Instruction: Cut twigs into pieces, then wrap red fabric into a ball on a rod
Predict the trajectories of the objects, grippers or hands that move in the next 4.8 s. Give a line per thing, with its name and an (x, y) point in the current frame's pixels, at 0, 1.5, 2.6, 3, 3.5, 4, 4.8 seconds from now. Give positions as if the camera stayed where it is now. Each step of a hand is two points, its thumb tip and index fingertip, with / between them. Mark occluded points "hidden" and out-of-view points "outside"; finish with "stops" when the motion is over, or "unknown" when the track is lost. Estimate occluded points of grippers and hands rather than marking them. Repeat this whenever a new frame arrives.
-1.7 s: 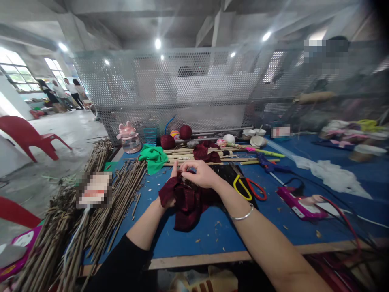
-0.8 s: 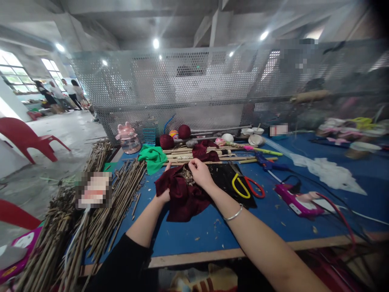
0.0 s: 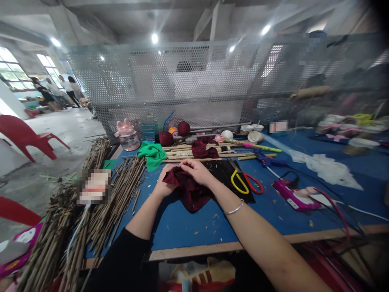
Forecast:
dark red fabric bundle: (187, 188) (170, 173) (185, 172) (189, 179) (182, 174) (186, 182) (179, 188)
left hand: (183, 179)/(181, 169) (176, 170)/(177, 166) (164, 149)/(164, 153) (187, 177)/(192, 172) (194, 188)/(194, 170) (182, 172)/(183, 167) (182, 174)/(184, 173)
right hand: (182, 165)/(181, 167) (181, 171)/(181, 166) (181, 170)/(180, 165) (187, 173)/(183, 173) (184, 166)/(180, 168) (202, 154)/(186, 162) (195, 186)/(188, 169)

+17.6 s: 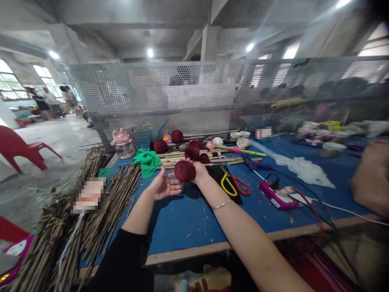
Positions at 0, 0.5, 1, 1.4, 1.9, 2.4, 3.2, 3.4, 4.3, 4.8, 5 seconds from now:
dark red fabric bundle: hidden (171, 191) (183, 204) (191, 210) (193, 204) (195, 200) (194, 212) (195, 211) (165, 202) (179, 209) (165, 225)
loose dark red fabric piece: (197, 152) (197, 152) (197, 152) (197, 152) (197, 152) (197, 152) (197, 157) (214, 152) (220, 162) stops
green cloth: (146, 161) (146, 161) (146, 161) (146, 161) (143, 154) (141, 151) stops
bamboo rod: hidden hidden hidden hidden (166, 169) (166, 169) (166, 169) (166, 169) (174, 159) (221, 175) (179, 187)

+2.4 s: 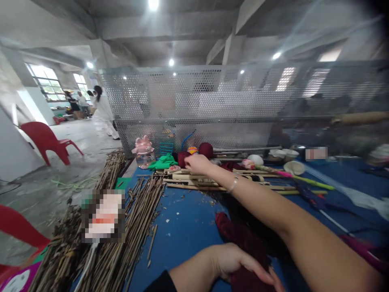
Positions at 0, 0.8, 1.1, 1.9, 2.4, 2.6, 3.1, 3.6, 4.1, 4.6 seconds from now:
dark red fabric bundle: (244, 253) outside outside (211, 262) outside outside outside outside outside outside
loose dark red fabric piece: (231, 167) (237, 182) (263, 178) (313, 213) stops
bamboo rod: (194, 187) (194, 187) (194, 187) (213, 184) (353, 259) (244, 250) outside outside outside outside
yellow and red handled scissors: (298, 232) (298, 232) (298, 232) (298, 232) (298, 232) (298, 232) (286, 229) (316, 242) (296, 283) (287, 262)
left hand: (271, 284)/outside outside outside (220, 239)/(225, 247) (267, 283)/outside outside outside outside outside outside
right hand: (189, 168)/(188, 165) (259, 198)/(252, 194) (291, 185)/(286, 179) (246, 218)/(246, 220) outside outside (278, 224)/(285, 221) (314, 249)/(304, 214) (262, 280)/(272, 221) (268, 245)/(260, 216)

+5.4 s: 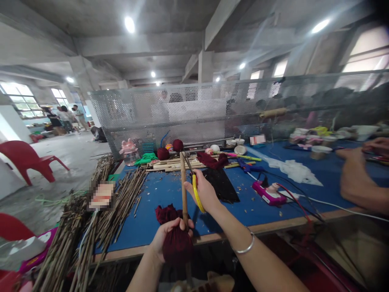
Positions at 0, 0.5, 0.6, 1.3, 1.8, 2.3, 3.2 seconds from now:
dark red fabric bundle: (176, 242) (179, 245) (179, 245) (179, 246) (171, 235) (181, 230) (154, 202)
bamboo rod: (185, 217) (187, 218) (187, 218) (187, 219) (184, 220) (180, 234) (152, 187)
yellow and red handled scissors: (194, 185) (191, 184) (192, 184) (197, 182) (197, 181) (192, 187) (230, 193)
left hand: (179, 218)/(181, 229) (182, 220)/(185, 231) (182, 220)/(184, 231) (182, 221)/(185, 231) (178, 216)/(181, 222) (188, 210)/(190, 218) (149, 180)/(156, 181)
right hand: (187, 182)/(191, 172) (183, 180)/(186, 175) (184, 180)/(186, 177) (188, 177)/(190, 180) (184, 183)/(184, 178) (181, 189)/(191, 171) (216, 180)/(218, 173)

